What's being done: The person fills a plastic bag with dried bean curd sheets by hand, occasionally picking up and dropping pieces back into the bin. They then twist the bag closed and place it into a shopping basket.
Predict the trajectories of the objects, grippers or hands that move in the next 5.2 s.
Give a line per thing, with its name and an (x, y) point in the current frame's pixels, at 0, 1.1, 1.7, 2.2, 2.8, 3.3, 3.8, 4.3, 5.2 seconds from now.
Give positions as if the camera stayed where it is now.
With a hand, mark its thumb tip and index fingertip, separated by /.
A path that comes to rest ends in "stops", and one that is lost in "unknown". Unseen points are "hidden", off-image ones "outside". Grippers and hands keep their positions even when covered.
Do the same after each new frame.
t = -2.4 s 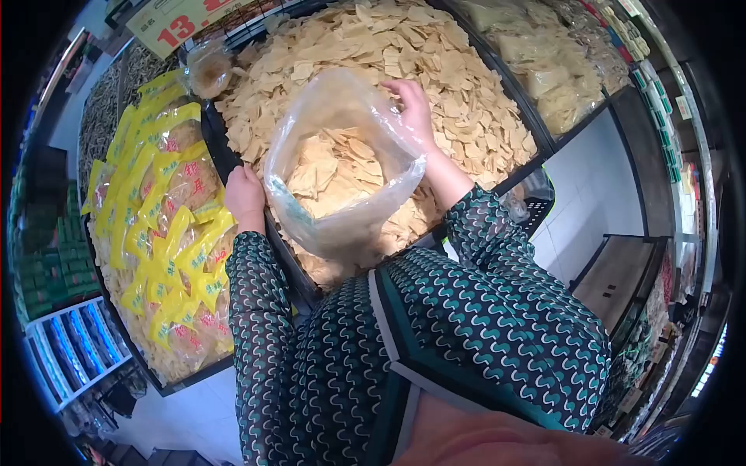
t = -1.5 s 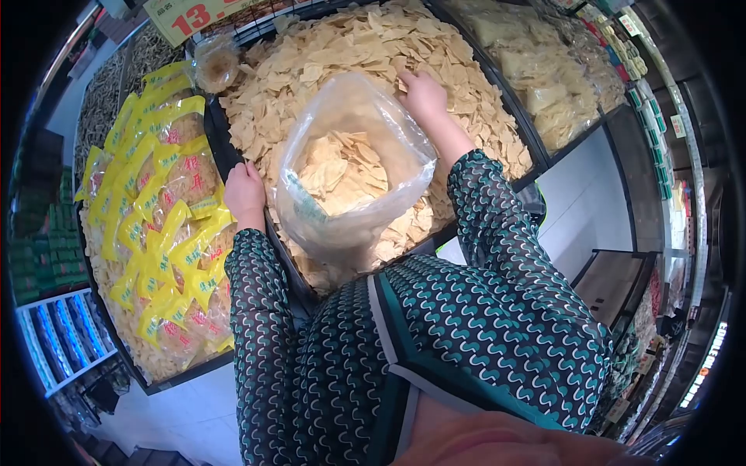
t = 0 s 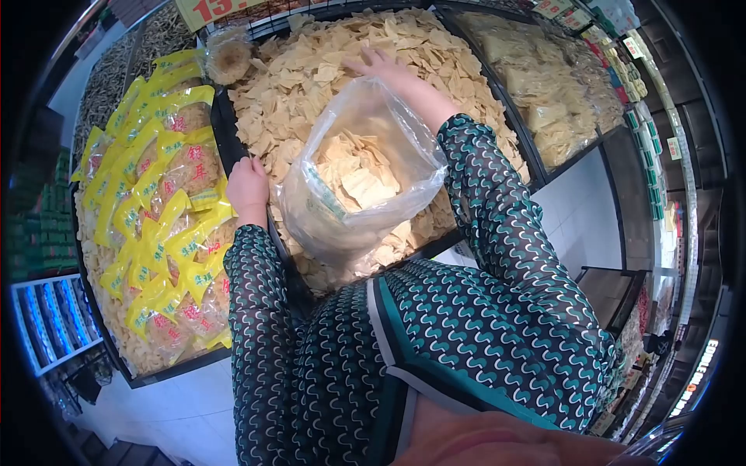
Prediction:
handful of dried bean curd sheets: hidden hidden hidden hidden (440, 101) (398, 133) hidden hidden hidden
handful of dried bean curd sheets: hidden hidden hidden hidden hidden hidden hidden (423, 126) (352, 152)
right hand: (367, 99)/(347, 62) (452, 149)/(433, 122) (371, 216)/(332, 154) (419, 84)/(443, 59) (440, 100)/(441, 85) (391, 145)/(380, 116) (399, 125)/(398, 68) (418, 142)/(422, 114) (356, 173)/(338, 139)

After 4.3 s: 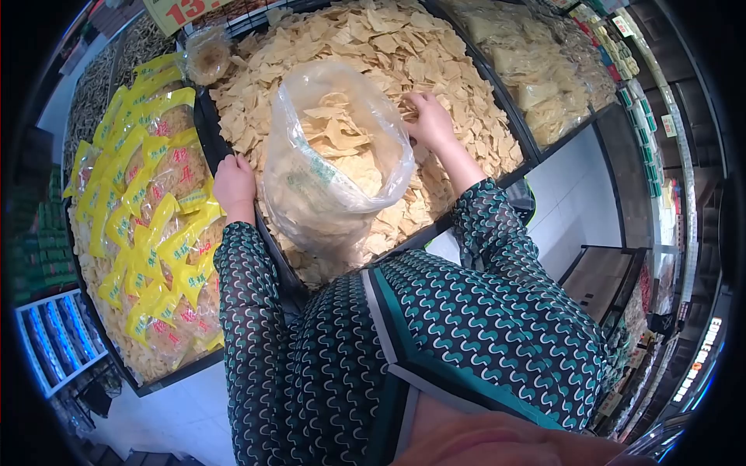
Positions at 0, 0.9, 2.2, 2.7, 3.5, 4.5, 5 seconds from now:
handful of dried bean curd sheets: (408, 110) (331, 140) hidden hidden hidden hidden hidden
handful of dried bean curd sheets: hidden hidden (407, 94) (422, 69) hidden hidden hidden
right hand: (404, 126)/(406, 97) (336, 162)/(315, 128) (405, 109)/(399, 84) (438, 84)/(430, 50) (343, 179)/(319, 111) (500, 157)/(524, 180) (499, 156)/(519, 178)

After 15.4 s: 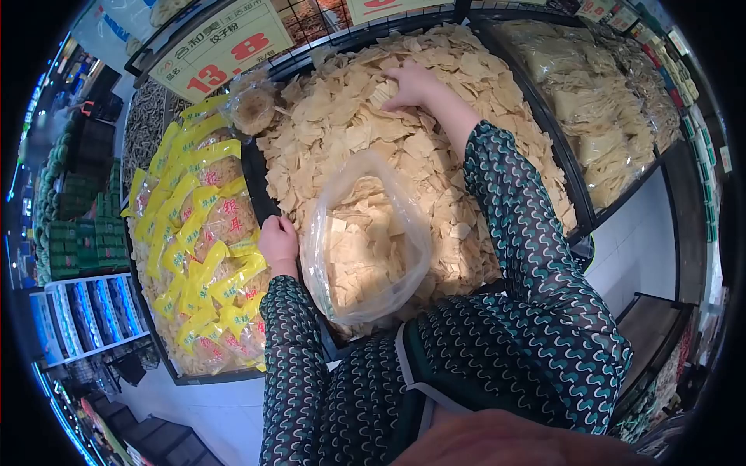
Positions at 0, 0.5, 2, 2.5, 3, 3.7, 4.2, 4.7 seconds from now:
handful of dried bean curd sheets: (386, 91) (464, 117) hidden hidden hidden hidden hidden hidden
handful of dried bean curd sheets: hidden hidden (422, 153) (425, 156) (464, 160) (343, 266) hidden hidden
right hand: (387, 108)/(386, 72) (461, 123)/(458, 106) (433, 172)/(428, 130) (430, 170)/(427, 144) (475, 164)/(467, 143) (370, 270)/(329, 255) (371, 301)/(331, 256) (454, 196)/(449, 160)

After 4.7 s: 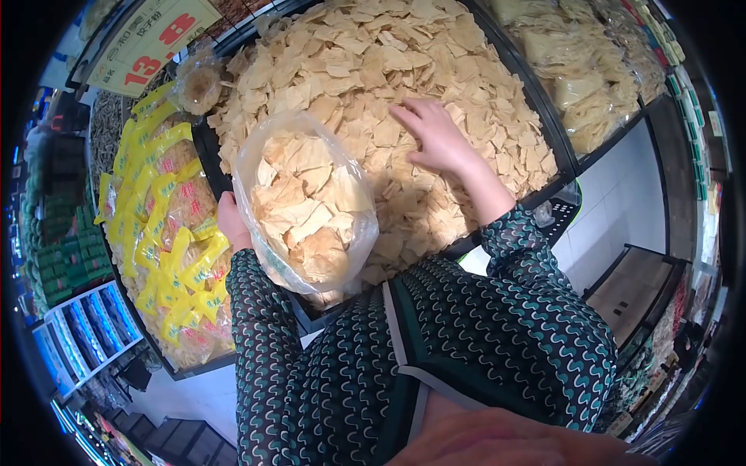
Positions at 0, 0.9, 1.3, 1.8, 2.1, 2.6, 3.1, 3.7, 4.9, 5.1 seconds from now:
clear plastic bag of bean curd sheets: (305, 203) (305, 203) (305, 203) (305, 203) (305, 203) (305, 203) (305, 203) (305, 206) (303, 218) (268, 237)
handful of dried bean curd sheets: hidden (418, 139) (415, 131) (287, 226) hidden hidden hidden hidden hidden hidden
left hand: (245, 193)/(238, 202) (237, 191)/(235, 202) (238, 190)/(236, 202) (238, 190)/(236, 203) (237, 190)/(235, 201) (239, 190)/(237, 202) (242, 192)/(237, 203) (237, 189)/(236, 203) (208, 239)/(219, 245) (167, 296)/(175, 293)
right hand: (413, 143)/(401, 105) (415, 144)/(412, 125) (421, 130)/(411, 99) (290, 242)/(254, 201) (291, 254)/(258, 191) (292, 245)/(269, 174) (387, 104)/(415, 51) (360, 196)/(358, 187) (355, 204)/(355, 216) (336, 264)/(334, 276)

